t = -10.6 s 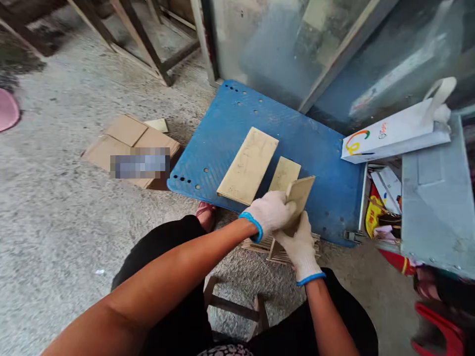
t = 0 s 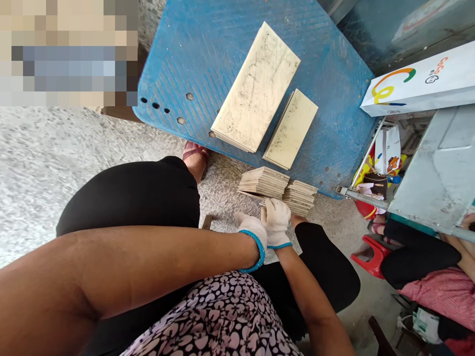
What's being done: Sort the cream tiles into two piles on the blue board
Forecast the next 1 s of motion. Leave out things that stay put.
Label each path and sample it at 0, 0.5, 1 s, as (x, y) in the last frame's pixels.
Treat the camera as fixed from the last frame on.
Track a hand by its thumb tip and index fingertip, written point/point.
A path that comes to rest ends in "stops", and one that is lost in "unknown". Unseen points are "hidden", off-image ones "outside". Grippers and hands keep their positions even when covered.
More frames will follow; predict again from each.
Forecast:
cream rectangular tile: (254, 205) (257, 201) (301, 212)
right hand: (264, 208)/(264, 203) (266, 212)/(264, 213) (304, 216)/(299, 211)

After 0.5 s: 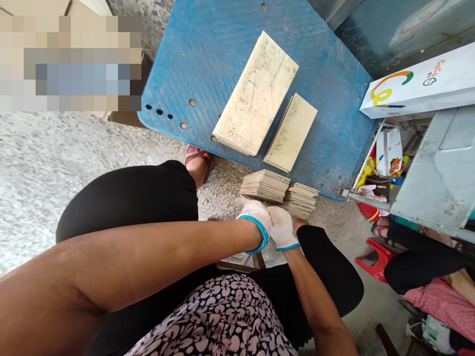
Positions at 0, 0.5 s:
cream rectangular tile: (258, 204) (302, 214)
right hand: (268, 214)/(265, 215) (305, 218)/(300, 213)

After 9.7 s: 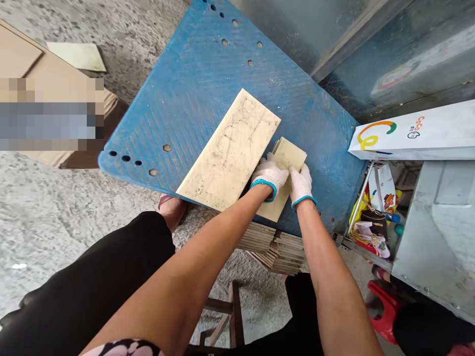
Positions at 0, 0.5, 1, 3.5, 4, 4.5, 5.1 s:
small cream tile: (284, 176) (284, 170) (275, 183) (294, 205) stops
left hand: (287, 171)/(270, 157) (291, 193)/(283, 179) (284, 229)/(282, 229) (300, 249)/(291, 219) unknown
right hand: (292, 167)/(293, 164) (303, 149)/(310, 144) (283, 139)/(286, 148) (261, 280)/(268, 257) (259, 265)/(267, 246) (261, 264)/(266, 248) (257, 271)/(258, 260)

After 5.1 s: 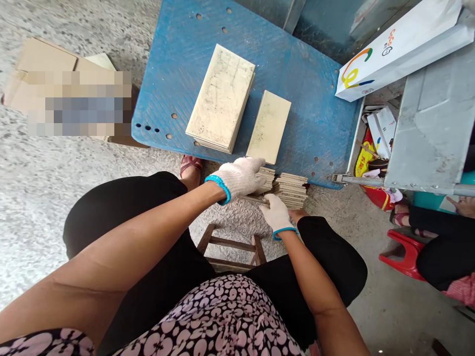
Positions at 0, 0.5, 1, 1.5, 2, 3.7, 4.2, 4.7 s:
large cream tile: (255, 199) (251, 201) (256, 207) (264, 199) (266, 180) (228, 103) stops
right hand: (263, 206)/(262, 199) (258, 207)/(256, 203) (281, 200)/(278, 201) (303, 176)/(298, 179) (254, 194)/(283, 173) (251, 127)/(280, 125) stops

